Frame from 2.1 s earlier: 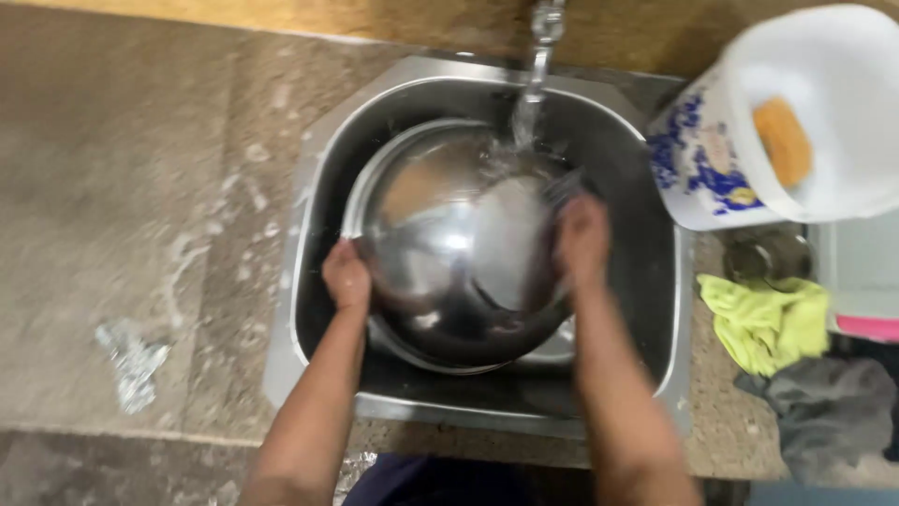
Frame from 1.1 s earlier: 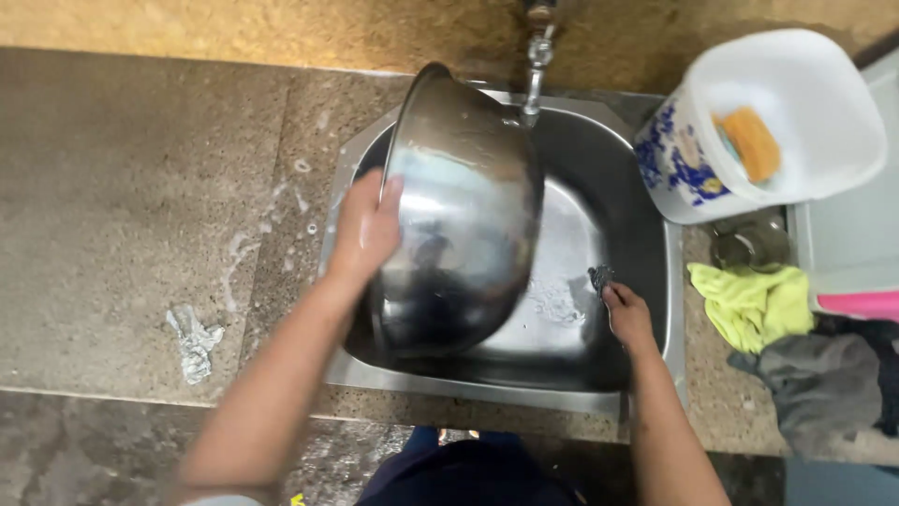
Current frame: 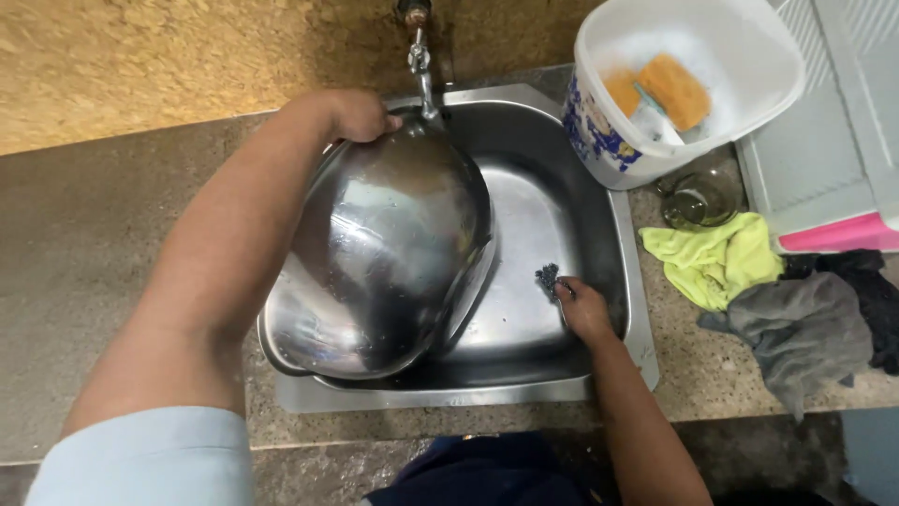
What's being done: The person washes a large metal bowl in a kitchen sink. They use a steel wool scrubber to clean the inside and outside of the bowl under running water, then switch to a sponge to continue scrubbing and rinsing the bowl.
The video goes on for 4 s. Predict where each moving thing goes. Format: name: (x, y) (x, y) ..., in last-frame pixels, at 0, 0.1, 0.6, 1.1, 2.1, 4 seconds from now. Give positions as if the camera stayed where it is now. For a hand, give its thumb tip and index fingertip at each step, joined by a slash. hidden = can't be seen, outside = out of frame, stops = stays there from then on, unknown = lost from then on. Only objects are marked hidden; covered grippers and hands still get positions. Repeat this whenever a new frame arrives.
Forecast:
large metal bowl: (379, 250) (377, 249) (351, 247) (189, 343) (403, 294) (380, 259)
steel wool scrubber: (548, 280) (545, 281) (544, 282) (542, 311) (560, 300) (560, 300)
orange sponge: (674, 91) (674, 91) (674, 91) (674, 91) (674, 91) (402, 240)
left hand: (399, 119)/(378, 127) (400, 119)/(380, 125) (292, 99)/(265, 125) (328, 165)/(251, 185) (324, 360)/(332, 362) (338, 298)/(310, 273)
right hand: (559, 285)/(559, 283) (556, 287)/(556, 284) (552, 287)/(554, 281) (550, 311)/(555, 315) (434, 104)/(422, 56) (415, 262)/(412, 245)

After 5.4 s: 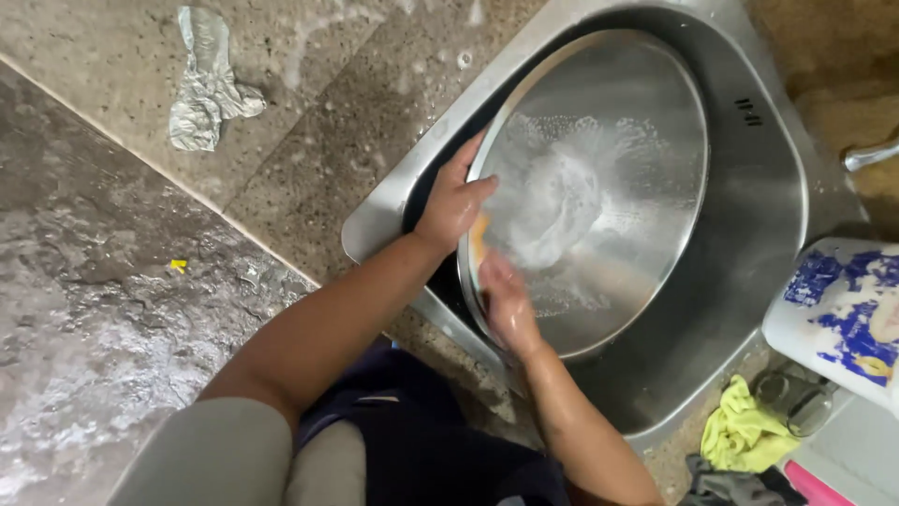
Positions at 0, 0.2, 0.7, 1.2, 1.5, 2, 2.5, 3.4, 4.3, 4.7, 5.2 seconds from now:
large metal bowl: (586, 194) (584, 203) (597, 208) (594, 189) (598, 187) (598, 182) (597, 180) (609, 190) (611, 214) (604, 214) (621, 201)
orange sponge: (479, 236) (479, 279) (582, 82) (695, 90) (647, 126) (625, 105) (611, 176) (594, 258) (579, 92) (769, 104) (616, 301)
left hand: (501, 188)/(499, 135) (499, 178)/(490, 135) (515, 204)/(505, 139) (497, 214)/(517, 140) (498, 212)/(518, 141) (496, 208)/(515, 137) (497, 197)/(507, 134) (495, 208)/(521, 148) (500, 212)/(524, 157) (504, 213)/(530, 157) (506, 203)/(526, 146)
right hand: (486, 268)/(482, 251) (477, 316)/(486, 291) (532, 117)/(564, 98) (629, 95)/(677, 103) (599, 118)/(646, 128) (574, 138)/(605, 117) (478, 228)/(496, 201) (595, 288)/(591, 270) (569, 122)/(561, 88) (737, 128)/(762, 111) (573, 324)/(602, 308)

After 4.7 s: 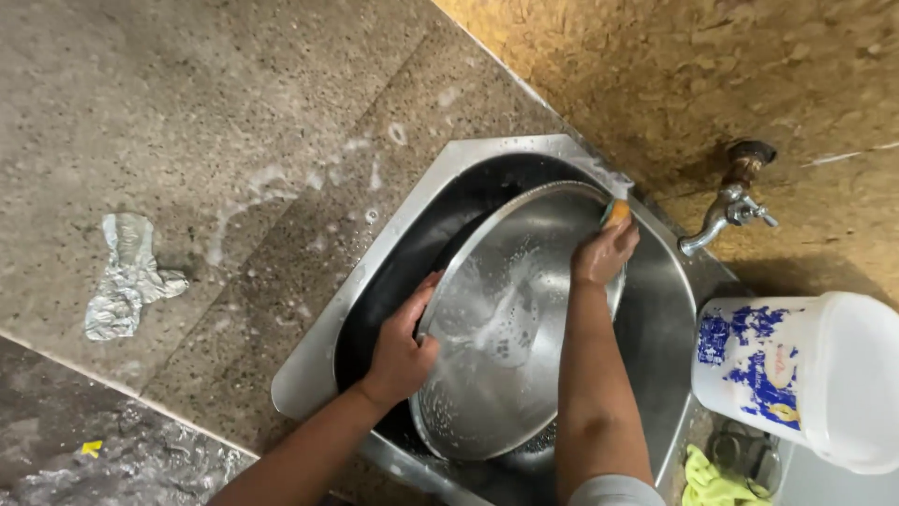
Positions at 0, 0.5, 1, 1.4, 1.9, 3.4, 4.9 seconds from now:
large metal bowl: (515, 320) (528, 306) (532, 298) (532, 295) (528, 308) (537, 314) (652, 484)
orange sponge: (615, 215) (560, 393) (505, 279) (425, 287) (425, 413) (419, 296) (757, 445)
left hand: (429, 334)/(442, 283) (429, 325)/(437, 274) (422, 332)/(430, 281) (429, 317)/(427, 271) (427, 307)/(412, 275) (426, 314)/(406, 280) (725, 406)/(679, 393)
right hand: (612, 225)/(626, 210) (535, 421)/(558, 397) (489, 297)/(501, 277) (418, 320)/(416, 311) (435, 447)/(425, 414) (412, 317)/(428, 291) (713, 462)/(749, 449)

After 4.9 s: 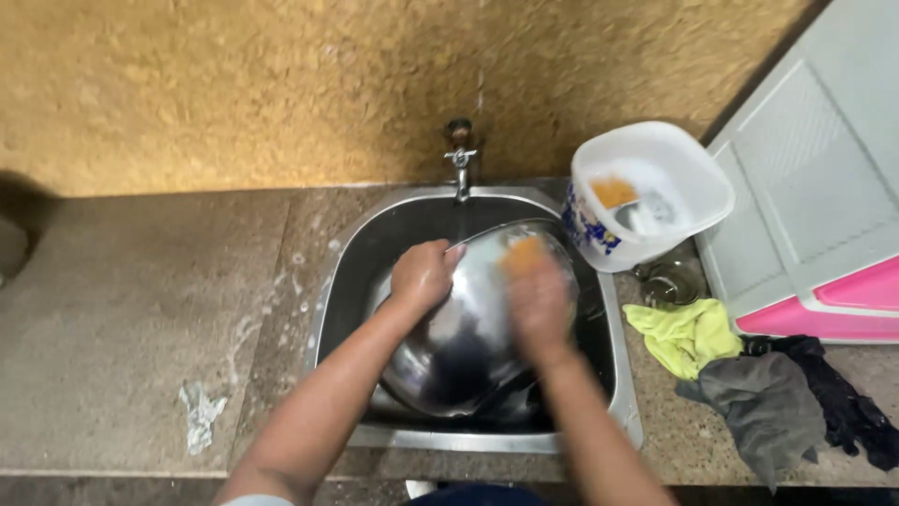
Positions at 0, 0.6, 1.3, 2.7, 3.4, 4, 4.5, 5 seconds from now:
large metal bowl: (475, 320) (467, 311) (455, 326) (439, 307) (431, 299) (418, 297) (423, 307) (431, 324)
orange sponge: (521, 256) (463, 224) (447, 229) (417, 267) (559, 270) (545, 262) (543, 231) (533, 214)
left hand: (461, 249)/(451, 262) (432, 233)/(436, 254) (413, 252)/(404, 268) (379, 274)/(381, 278) (376, 259)/(374, 269) (366, 259)/(364, 268) (375, 263)/(374, 270) (389, 284)/(384, 290)
right hand: (509, 284)/(519, 261) (464, 236)/(468, 236) (460, 235)/(467, 215) (424, 279)/(426, 261) (541, 273)/(554, 260) (529, 270)/(544, 256) (522, 234)/(543, 222) (525, 222)/(529, 210)

